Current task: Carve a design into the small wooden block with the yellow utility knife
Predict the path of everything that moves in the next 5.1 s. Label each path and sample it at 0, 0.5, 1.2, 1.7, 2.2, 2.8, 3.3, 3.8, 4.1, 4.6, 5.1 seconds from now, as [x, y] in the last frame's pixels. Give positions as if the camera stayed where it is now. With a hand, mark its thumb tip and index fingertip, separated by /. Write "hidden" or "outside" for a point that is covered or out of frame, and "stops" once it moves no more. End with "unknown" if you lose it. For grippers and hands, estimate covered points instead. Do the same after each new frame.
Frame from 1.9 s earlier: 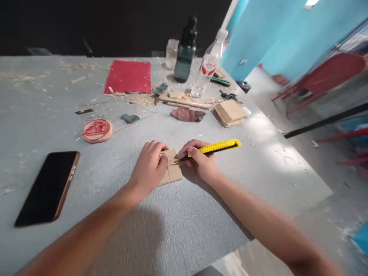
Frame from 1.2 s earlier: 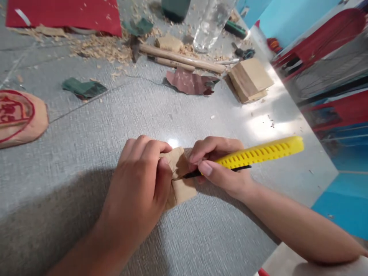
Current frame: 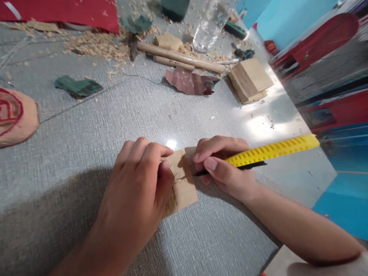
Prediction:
yellow utility knife: [253, 156] [253, 167] [254, 174] [270, 206] outside [272, 215] [260, 177] [252, 174] [257, 190] [228, 275] [256, 182]
right hand: [199, 161]/[197, 163] [193, 168]/[192, 176] [193, 176]/[194, 177] [191, 192]/[191, 199] [185, 221]/[176, 221] [196, 187]/[190, 188] [196, 173]/[193, 174] [191, 177]/[189, 177] [192, 182]/[189, 187] [178, 247]/[175, 227] [191, 178]/[187, 180]

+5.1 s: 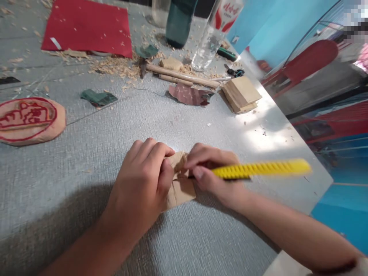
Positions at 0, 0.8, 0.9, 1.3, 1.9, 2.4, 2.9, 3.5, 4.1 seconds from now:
yellow utility knife: [240, 171] [246, 228] [239, 237] [245, 180] [238, 153] [234, 157] [235, 154] [235, 154] [243, 169]
right hand: [189, 171]/[186, 172] [190, 198]/[183, 199] [190, 214]/[179, 206] [187, 181]/[183, 180] [192, 158]/[191, 160] [185, 172]/[189, 166] [186, 166]/[191, 164] [188, 167]/[191, 167] [193, 169]/[188, 166]

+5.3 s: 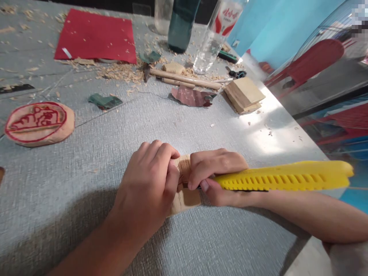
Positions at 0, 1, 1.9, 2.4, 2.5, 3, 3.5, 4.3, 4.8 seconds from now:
yellow utility knife: [253, 179] [250, 162] [246, 163] [256, 202] [260, 238] [233, 259] [251, 176] [248, 165] [260, 173]
small wooden block with carved lines: [182, 185] [182, 186] [182, 185] [182, 184] [181, 174] [183, 179] [182, 185] stops
right hand: [195, 184]/[195, 197] [200, 167]/[193, 173] [195, 171]/[190, 179] [195, 197]/[189, 203] [192, 220]/[183, 215] [180, 220]/[178, 217] [193, 180]/[187, 185] [195, 171]/[189, 177] [204, 170]/[197, 179]

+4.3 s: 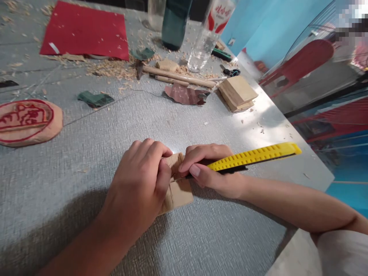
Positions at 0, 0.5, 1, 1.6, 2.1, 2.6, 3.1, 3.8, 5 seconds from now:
yellow utility knife: [236, 162] [247, 170] [236, 168] [236, 164] [240, 163] [247, 164] [237, 163] [237, 168] [239, 175]
small wooden block with carved lines: [175, 183] [175, 183] [175, 183] [176, 183] [177, 185] [177, 188] [176, 188] [176, 188] [176, 191]
left hand: [162, 159]/[169, 162] [162, 160]/[169, 163] [163, 159]/[170, 162] [165, 160]/[171, 163] [168, 162]/[173, 164] [168, 162]/[172, 166] [168, 163]/[173, 166] [168, 162]/[172, 167] [171, 164]/[172, 169]
right hand: [186, 168]/[180, 175] [195, 168]/[188, 177] [184, 177]/[180, 178] [188, 170]/[184, 180] [193, 170]/[190, 183] [192, 170]/[187, 179] [189, 173]/[185, 179] [185, 176]/[183, 183] [188, 181]/[183, 192]

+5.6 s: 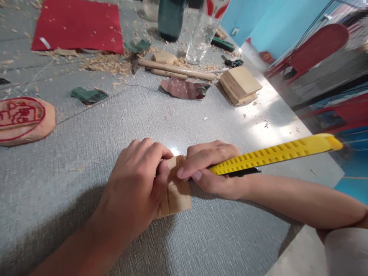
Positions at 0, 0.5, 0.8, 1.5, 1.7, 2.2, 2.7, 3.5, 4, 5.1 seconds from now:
yellow utility knife: [248, 161] [239, 176] [246, 159] [242, 158] [238, 167] [252, 163] [244, 171] [241, 174] [239, 178] [257, 167]
small wooden block with carved lines: [172, 187] [172, 195] [173, 187] [172, 189] [172, 189] [175, 188] [175, 191] [174, 192] [174, 193] [175, 190]
left hand: [166, 161]/[170, 166] [167, 160]/[169, 166] [166, 160]/[170, 165] [170, 162]/[169, 167] [170, 162]/[169, 166] [169, 163]/[172, 165] [172, 163]/[171, 167] [173, 163]/[172, 167] [171, 162]/[172, 167] [170, 163]/[172, 169]
right hand: [188, 173]/[178, 181] [183, 186]/[177, 195] [191, 167]/[186, 181] [185, 173]/[176, 177] [181, 182]/[172, 186] [194, 167]/[191, 184] [185, 178]/[176, 189] [182, 186]/[176, 186] [182, 186]/[174, 188] [195, 172]/[191, 184]

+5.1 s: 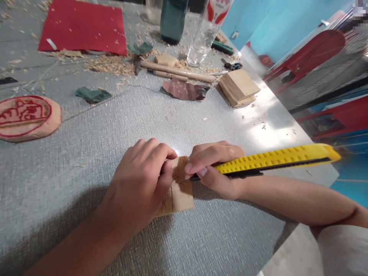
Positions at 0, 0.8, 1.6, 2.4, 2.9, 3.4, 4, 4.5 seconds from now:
yellow utility knife: [251, 163] [242, 172] [245, 170] [243, 152] [238, 139] [229, 138] [205, 117] [200, 123]
small wooden block with carved lines: [175, 186] [175, 188] [176, 187] [176, 188] [173, 172] [162, 166] [160, 168] [160, 168]
left hand: [170, 161]/[172, 166] [173, 161]/[173, 166] [174, 163]/[173, 166] [170, 161]/[173, 165] [168, 155]/[167, 148] [175, 194]/[158, 135] [168, 188]/[157, 136] [165, 185]/[155, 136]
right hand: [194, 169]/[190, 179] [186, 179]/[180, 190] [195, 172]/[195, 189] [189, 165]/[186, 172] [192, 142]/[185, 142] [188, 150]/[187, 117] [169, 136]/[165, 141] [169, 145]/[161, 152]

